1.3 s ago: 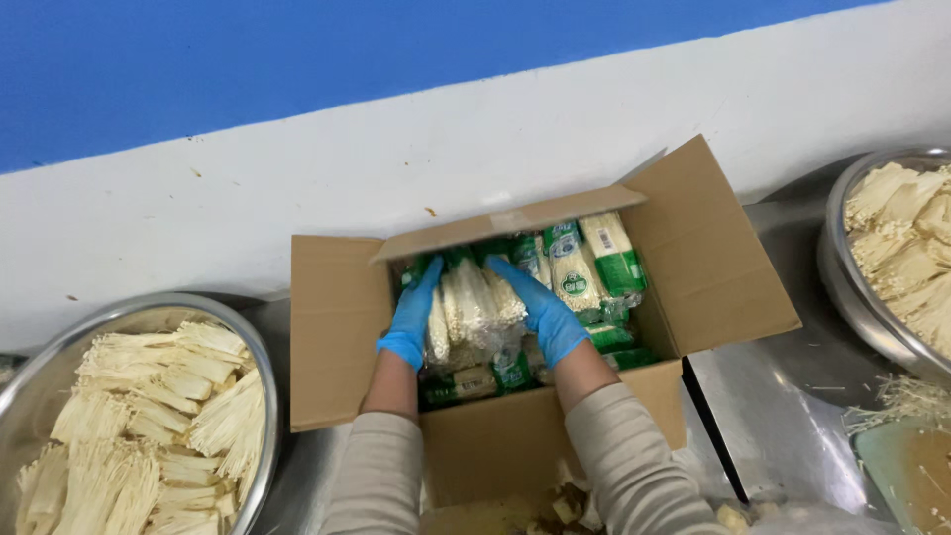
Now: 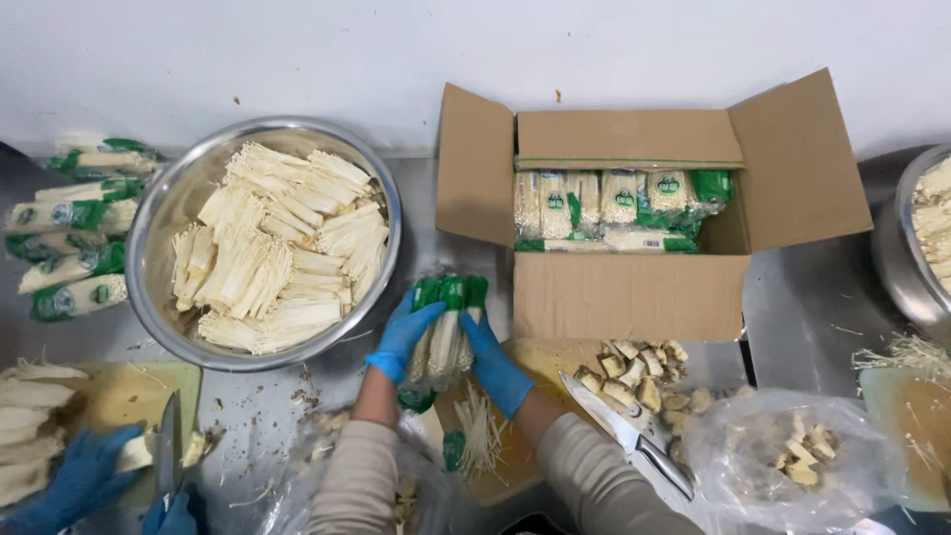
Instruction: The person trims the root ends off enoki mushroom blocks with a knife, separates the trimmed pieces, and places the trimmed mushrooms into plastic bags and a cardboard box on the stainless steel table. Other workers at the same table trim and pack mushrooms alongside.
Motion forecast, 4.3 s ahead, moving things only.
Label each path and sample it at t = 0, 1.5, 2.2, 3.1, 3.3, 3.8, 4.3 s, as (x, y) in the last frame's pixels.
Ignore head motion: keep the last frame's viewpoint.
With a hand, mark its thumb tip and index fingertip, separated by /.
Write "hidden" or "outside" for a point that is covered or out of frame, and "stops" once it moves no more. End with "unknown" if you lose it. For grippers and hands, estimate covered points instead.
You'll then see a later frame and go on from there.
enoki mushroom block: hidden outside hidden outside outside (567, 518) (587, 487)
green and clear plastic wrapper: hidden hidden hidden (570, 523) (587, 511) (588, 491) (587, 466)
left hand: (440, 310)/(429, 286) (583, 491)/(585, 483) (598, 501)/(606, 485) (540, 434)/(549, 430) (577, 437)/(578, 415) (570, 440)/(572, 419) (562, 430)/(560, 406)
right hand: (457, 308)/(463, 289) (609, 520)/(610, 484) (619, 494)/(618, 483) (634, 494)/(633, 475) (590, 482)/(588, 470) (574, 473)/(562, 447) (622, 451)/(605, 428)

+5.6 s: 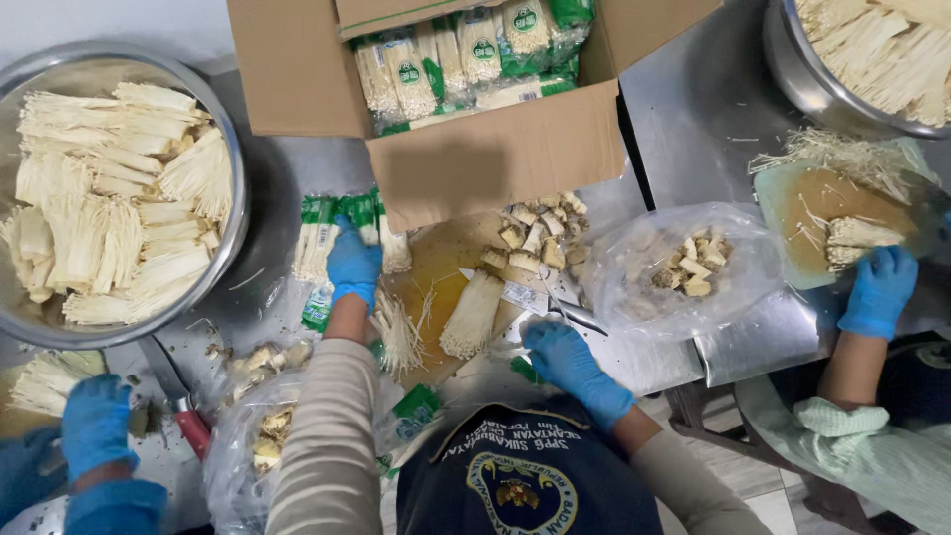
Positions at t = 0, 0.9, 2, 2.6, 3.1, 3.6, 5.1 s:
enoki mushroom block: (473, 315) (473, 315) (480, 293) (478, 296) (471, 314) (474, 319) (801, 267)
enoki mushroom block: (361, 235) (360, 350) (477, 327) (479, 330) (443, 339) (381, 373) (498, 364)
green and clear plastic wrapper: hidden (333, 319) (481, 325) (483, 329) (445, 335) (377, 363) (487, 366)
left hand: (379, 240)/(341, 207) (334, 332)/(345, 311) (487, 343)/(483, 290) (488, 340)/(485, 292) (461, 345)/(436, 296) (396, 367)/(370, 330) (508, 368)/(502, 350)
right hand: (531, 353)/(526, 339) (522, 309)/(517, 302) (540, 319)/(548, 299) (512, 300)/(512, 295) (520, 301)/(514, 271) (504, 312)/(487, 294) (513, 379)/(506, 345)

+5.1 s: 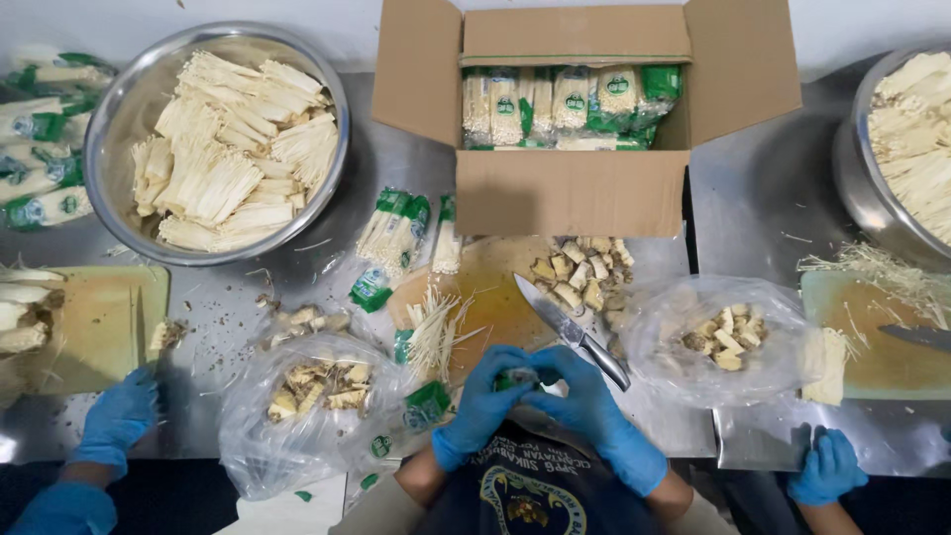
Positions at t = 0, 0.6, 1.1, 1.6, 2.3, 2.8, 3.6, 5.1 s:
enoki mushroom block: (520, 383) (434, 389) (508, 364) (506, 375) (478, 358) (524, 384) (517, 367) (504, 309)
green and clear plastic wrapper: (510, 382) (401, 368) (527, 367) (494, 363) (452, 356) (528, 375) (561, 352) (530, 396)
left hand: (529, 389)/(528, 371) (409, 359)/(413, 350) (499, 344)/(498, 351) (507, 358)/(506, 357) (456, 283)/(463, 288) (505, 309)/(511, 313) (512, 333)/(512, 312) (504, 337)/(509, 316)
right hand: (531, 402)/(532, 368) (541, 333)/(543, 310) (509, 364)/(510, 342) (514, 366)/(516, 363) (558, 448)/(551, 441) (558, 369)/(567, 352) (503, 378)/(510, 347) (550, 318)/(560, 295)

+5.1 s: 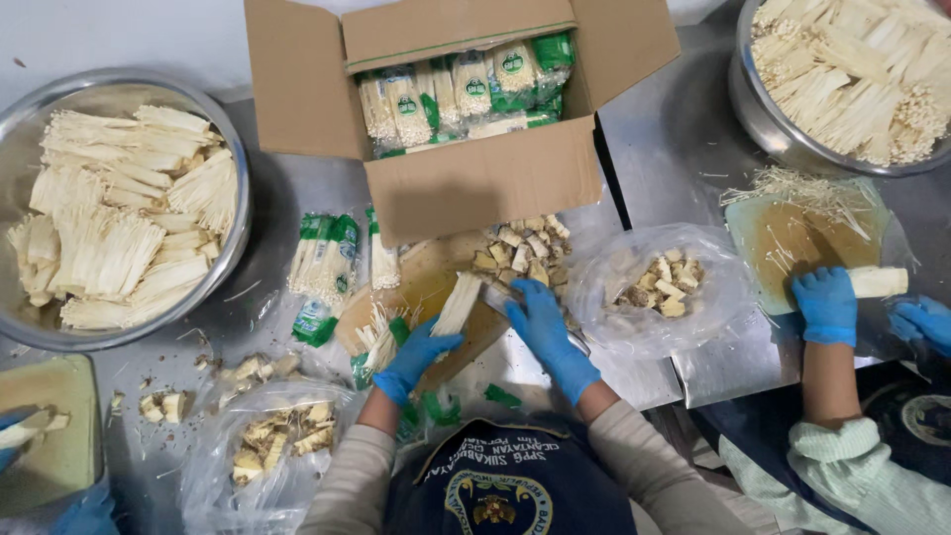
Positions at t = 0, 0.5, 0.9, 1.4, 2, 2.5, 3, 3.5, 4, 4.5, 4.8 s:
steel kitchen knife: (513, 308) (504, 316) (538, 280) (509, 317) (499, 316) (531, 278) (528, 306) stops
enoki mushroom block: (456, 306) (438, 320) (449, 319) (480, 329) (479, 327) (458, 326) (487, 331) (768, 267) (759, 284) (749, 301) (749, 301)
pile of cut mushroom root ends: (525, 251) (525, 251) (547, 247) (543, 250) (543, 250) (549, 246) (538, 247) stops
left hand: (461, 334)/(464, 311) (443, 345)/(418, 309) (451, 343)/(428, 307) (479, 347)/(463, 301) (477, 347)/(462, 306) (467, 345)/(443, 308) (500, 355)/(462, 309) (437, 346)/(406, 348) (425, 350)/(414, 356) (355, 265)/(321, 245) (352, 277)/(353, 263)
right hand: (502, 304)/(507, 279) (516, 337)/(523, 330) (535, 299)/(543, 293) (522, 349)/(526, 331) (507, 329)/(506, 319) (532, 303)/(535, 286) (483, 331)/(485, 307) (774, 279)/(798, 238) (727, 269)/(760, 243) (546, 370)/(532, 343) (461, 361)/(465, 314)

